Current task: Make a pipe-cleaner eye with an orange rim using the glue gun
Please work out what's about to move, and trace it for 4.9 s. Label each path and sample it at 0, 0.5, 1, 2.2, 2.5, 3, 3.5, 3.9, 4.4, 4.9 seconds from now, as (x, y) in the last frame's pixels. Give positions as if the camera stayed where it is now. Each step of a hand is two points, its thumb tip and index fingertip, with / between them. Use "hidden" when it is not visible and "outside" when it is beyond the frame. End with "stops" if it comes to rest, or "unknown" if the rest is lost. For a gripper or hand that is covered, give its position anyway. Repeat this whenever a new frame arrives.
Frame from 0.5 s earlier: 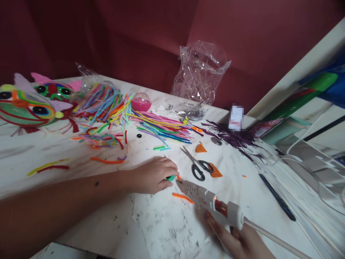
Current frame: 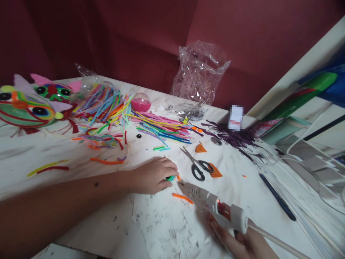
white hot glue gun: (215, 206) (327, 211) (274, 197) stops
green pipe-cleaner eye with black pupil: (170, 178) (171, 176) (168, 174) (169, 174) (169, 174) (168, 174) (173, 170) (174, 170) (175, 174) (174, 175)
left hand: (171, 184)/(180, 180) (169, 181)/(178, 177) (168, 180)/(171, 176) (167, 178)/(171, 176) (167, 178)/(171, 176) (167, 177)/(173, 174) (169, 177)/(177, 182) (169, 178)/(177, 182) (169, 178)/(180, 182) (169, 177)/(175, 182)
right hand: (214, 222)/(206, 208) (296, 206)/(277, 206) (287, 212)/(285, 202) (183, 179)/(174, 181) (183, 179)/(174, 181) (183, 179)/(174, 181) (182, 179)/(175, 181) (182, 178)/(176, 181) (184, 178)/(176, 181) (179, 181)/(177, 184)

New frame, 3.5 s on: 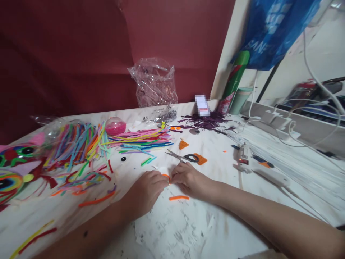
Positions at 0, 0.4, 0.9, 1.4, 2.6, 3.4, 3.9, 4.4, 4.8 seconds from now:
left hand: (162, 187)/(170, 188) (162, 188)/(171, 188) (162, 187)/(174, 186) (162, 187)/(170, 188) (162, 187)/(172, 186) (162, 186)/(171, 187) (163, 186)/(170, 188) (155, 184)/(171, 181) (162, 184)/(173, 187)
right hand: (175, 182)/(169, 187) (175, 181)/(170, 187) (176, 180)/(170, 187) (173, 185)/(173, 189) (176, 181)/(169, 187) (175, 183)/(170, 189) (176, 184)/(170, 189) (195, 162)/(187, 161) (262, 171)/(257, 166)

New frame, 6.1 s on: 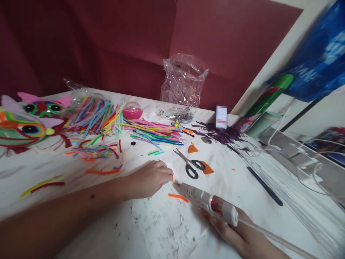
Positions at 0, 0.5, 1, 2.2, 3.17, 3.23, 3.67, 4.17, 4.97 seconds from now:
white hot glue gun: (208, 201) (203, 200) (203, 199) (204, 199) (201, 196) (200, 196) (202, 197) (264, 196) (246, 183)
right hand: (211, 216)/(205, 212) (206, 212)/(199, 208) (205, 211)/(200, 211) (205, 210)/(200, 212) (205, 210)/(197, 207) (205, 210)/(196, 203) (206, 210)/(194, 197) (256, 208)/(241, 199) (262, 196)/(256, 184)

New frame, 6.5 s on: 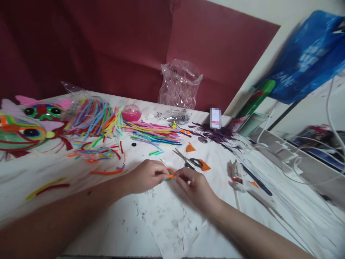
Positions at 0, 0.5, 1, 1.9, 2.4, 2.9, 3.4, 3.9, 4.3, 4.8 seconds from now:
left hand: (167, 175)/(165, 182) (164, 180)/(155, 186) (162, 181)/(158, 188) (166, 180)/(165, 186) (167, 180)/(164, 185) (168, 179)/(165, 185) (157, 170)/(162, 173) (158, 178)/(163, 176) (157, 174)/(161, 174) (159, 176)/(165, 174)
right hand: (178, 176)/(176, 180) (180, 183)/(177, 189) (182, 179)/(179, 182) (181, 179)/(174, 181) (179, 176)/(173, 179) (176, 178)/(174, 179) (175, 178)/(176, 179) stops

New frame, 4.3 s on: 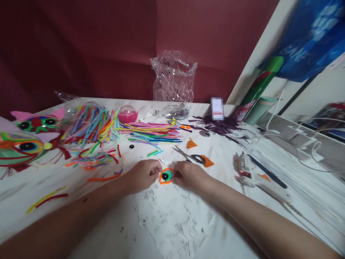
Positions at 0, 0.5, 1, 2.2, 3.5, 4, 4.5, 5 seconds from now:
white hot glue gun: (249, 172) (249, 172) (249, 172) (249, 172) hidden (250, 171) (265, 184) (191, 188)
left hand: (156, 176)/(160, 176) (158, 178)/(165, 176) (162, 177)/(170, 182) (159, 182)/(173, 185) (154, 163)/(159, 164) (158, 170)/(159, 176) (154, 175)/(159, 181) (153, 178)/(157, 182)
right hand: (174, 179)/(176, 179) (174, 179)/(176, 180) (175, 179)/(175, 179) (182, 182)/(177, 186) (218, 151)/(210, 150) (271, 187)/(257, 175) (258, 195)/(249, 188) (187, 200)/(191, 204)

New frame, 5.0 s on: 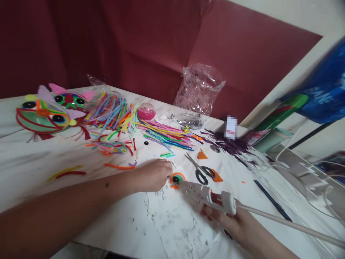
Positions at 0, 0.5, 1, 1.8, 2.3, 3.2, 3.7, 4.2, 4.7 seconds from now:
white hot glue gun: (208, 196) (203, 194) (201, 193) (201, 192) (201, 193) (242, 193) (259, 194) (253, 193) (253, 193)

